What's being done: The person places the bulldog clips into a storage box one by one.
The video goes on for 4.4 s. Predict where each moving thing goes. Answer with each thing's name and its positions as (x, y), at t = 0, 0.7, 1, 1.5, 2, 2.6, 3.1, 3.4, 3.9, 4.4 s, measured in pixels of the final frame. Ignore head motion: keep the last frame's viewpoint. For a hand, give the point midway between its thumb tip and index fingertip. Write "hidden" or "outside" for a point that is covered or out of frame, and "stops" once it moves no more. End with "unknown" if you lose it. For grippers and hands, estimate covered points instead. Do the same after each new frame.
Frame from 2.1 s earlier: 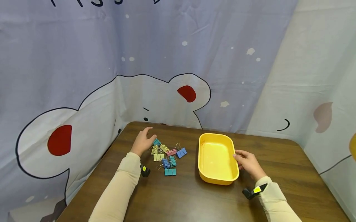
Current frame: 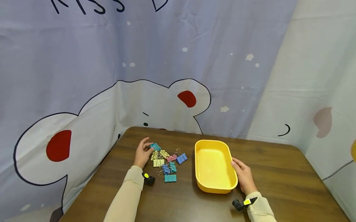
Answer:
teal bulldog clip: (156, 147) (153, 145) (153, 145) (152, 145) (156, 143) (169, 141) (173, 139) (181, 140) (194, 144) (207, 152)
left hand: (152, 142) (148, 140) (147, 140) (147, 140) (149, 139) (162, 137) (166, 134) (174, 136) (188, 139) (201, 145)

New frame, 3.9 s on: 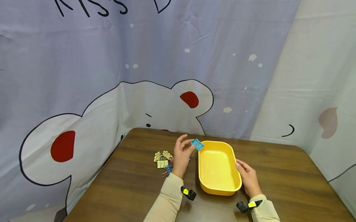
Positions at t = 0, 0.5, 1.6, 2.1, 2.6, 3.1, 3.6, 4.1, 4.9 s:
teal bulldog clip: (197, 145) (210, 153) (214, 180) stops
left hand: (191, 140) (204, 146) (193, 141) (166, 135) (153, 140) (157, 145) (158, 149) (160, 151) (162, 153)

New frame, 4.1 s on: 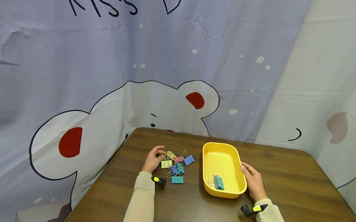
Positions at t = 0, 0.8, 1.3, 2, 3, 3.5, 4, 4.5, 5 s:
yellow bulldog clip: (162, 157) (163, 157) (161, 157) (160, 152) (177, 150) (194, 155) (204, 160) (208, 162) (213, 169)
left hand: (165, 151) (166, 153) (165, 150) (162, 144) (179, 142) (196, 145) (207, 150) stops

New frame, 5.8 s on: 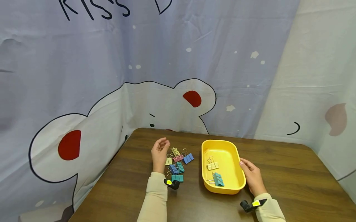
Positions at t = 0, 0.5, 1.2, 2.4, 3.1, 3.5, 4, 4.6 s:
yellow bulldog clip: (169, 162) (169, 162) (168, 161) (174, 153) (198, 154) (209, 159) (212, 170) (212, 170)
left hand: (168, 140) (165, 145) (167, 149) (172, 143) (197, 144) (208, 147) (208, 146) (186, 140)

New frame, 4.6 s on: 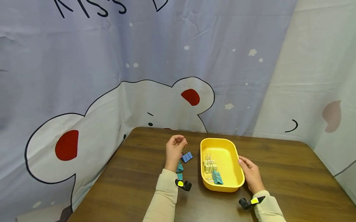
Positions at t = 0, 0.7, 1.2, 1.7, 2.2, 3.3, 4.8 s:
yellow bulldog clip: (174, 150) (174, 150) (174, 150) (174, 150) (174, 148) (187, 143) (224, 163)
left hand: (185, 139) (168, 142) (169, 143) (171, 146) (168, 145) (180, 138) (225, 153)

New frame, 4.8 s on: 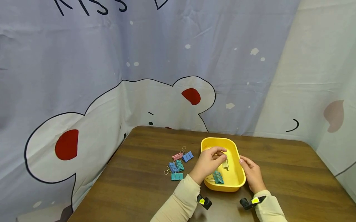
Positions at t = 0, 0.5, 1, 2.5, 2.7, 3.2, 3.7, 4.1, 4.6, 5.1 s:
yellow bulldog clip: (225, 163) (228, 178) stops
blue bulldog clip: (188, 157) (188, 157) (188, 157) (188, 157) (188, 157) (188, 154) (191, 149) (198, 147) (218, 150) (225, 156)
left hand: (226, 153) (223, 150) (201, 139) (183, 144) (183, 145) (183, 143) (185, 140) (190, 137) (209, 139) (221, 144)

